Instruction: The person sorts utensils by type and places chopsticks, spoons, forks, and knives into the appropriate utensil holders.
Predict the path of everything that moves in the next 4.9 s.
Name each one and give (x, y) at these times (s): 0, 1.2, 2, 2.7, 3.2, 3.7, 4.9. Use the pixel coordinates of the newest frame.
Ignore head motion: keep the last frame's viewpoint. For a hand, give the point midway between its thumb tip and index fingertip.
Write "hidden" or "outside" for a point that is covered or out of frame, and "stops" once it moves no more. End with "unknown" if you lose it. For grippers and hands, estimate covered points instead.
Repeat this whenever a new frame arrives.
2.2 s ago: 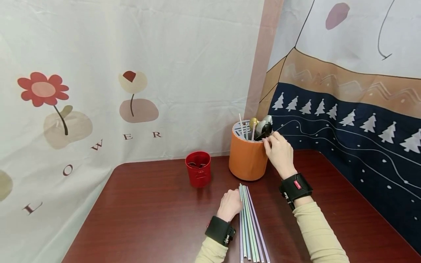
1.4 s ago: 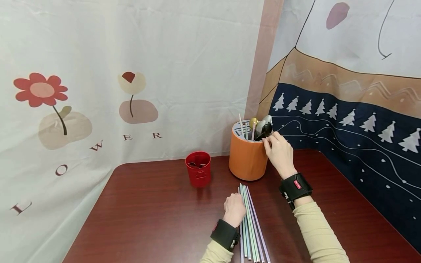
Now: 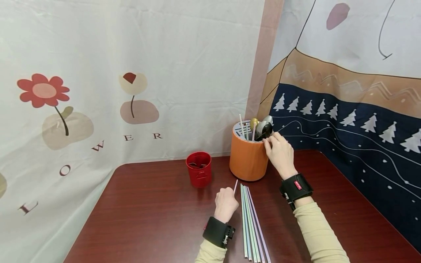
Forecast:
purple chopstick: (231, 204) (232, 176) (230, 166) (233, 160) (238, 148) (242, 136) hidden
left hand: (235, 202) (234, 180) (235, 169) (236, 159) (242, 146) (247, 137) (250, 141)

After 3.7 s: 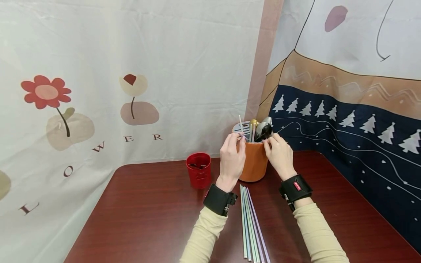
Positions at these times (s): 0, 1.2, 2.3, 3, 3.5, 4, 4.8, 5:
pale green chopstick: (243, 223) (243, 223) (243, 223) (243, 222) (238, 222) (234, 212) (236, 175) (236, 170)
left hand: (246, 138) (250, 142) (241, 200) (242, 210) (239, 213) (237, 208) (237, 178) (239, 174)

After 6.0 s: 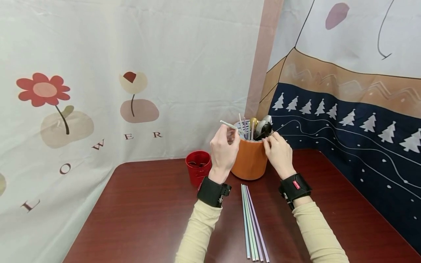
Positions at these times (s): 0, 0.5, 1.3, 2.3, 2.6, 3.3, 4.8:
pale green chopstick: (234, 128) (238, 125) (242, 127) stops
light blue chopstick: (245, 222) (245, 222) (245, 222) (245, 222) (245, 222) (245, 222) (237, 199)
left hand: (237, 130) (241, 129) (245, 136) (240, 195) (242, 203) (245, 211) (237, 196)

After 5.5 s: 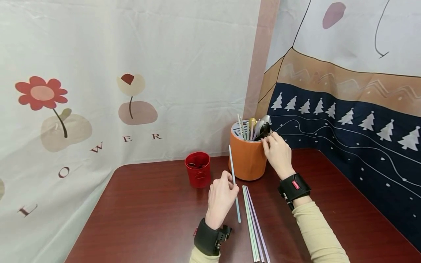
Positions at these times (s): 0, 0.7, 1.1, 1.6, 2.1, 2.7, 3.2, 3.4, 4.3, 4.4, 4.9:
light blue chopstick: (234, 183) (236, 176) (237, 172) (240, 165) (237, 134) (241, 131) hidden hidden hidden hidden hidden
left hand: (235, 184) (237, 179) (240, 177) (244, 168) (244, 136) (244, 133) (246, 133) (246, 141) (242, 185) (242, 194) (243, 210)

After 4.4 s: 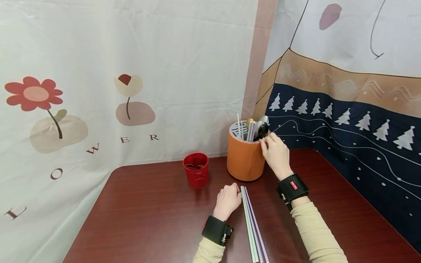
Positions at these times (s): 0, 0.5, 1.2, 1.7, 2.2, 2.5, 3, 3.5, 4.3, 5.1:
pale green chopstick: (247, 224) (247, 224) (243, 227) (239, 226) (241, 225) (242, 225) (240, 223) (237, 201) (238, 174) (237, 138)
left hand: (241, 194) (241, 211) (243, 215) (240, 213) (240, 213) (242, 214) (243, 212) (237, 195) (241, 174) (241, 141)

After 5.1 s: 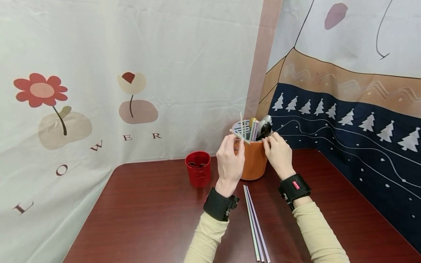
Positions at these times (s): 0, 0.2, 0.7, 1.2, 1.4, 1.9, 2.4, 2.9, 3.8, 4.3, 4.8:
pale green chopstick: (240, 137) (240, 134) (243, 133) (246, 132) (246, 131) stops
pale green chopstick: (251, 224) (251, 224) (251, 224) (251, 224) (251, 224) (251, 224) (251, 224) (251, 224) (250, 224) (247, 227) (241, 219)
left hand: (244, 140) (244, 135) (248, 134) (250, 133) (250, 132) (251, 139) (252, 158) (243, 191) (248, 208) (247, 214) (245, 210)

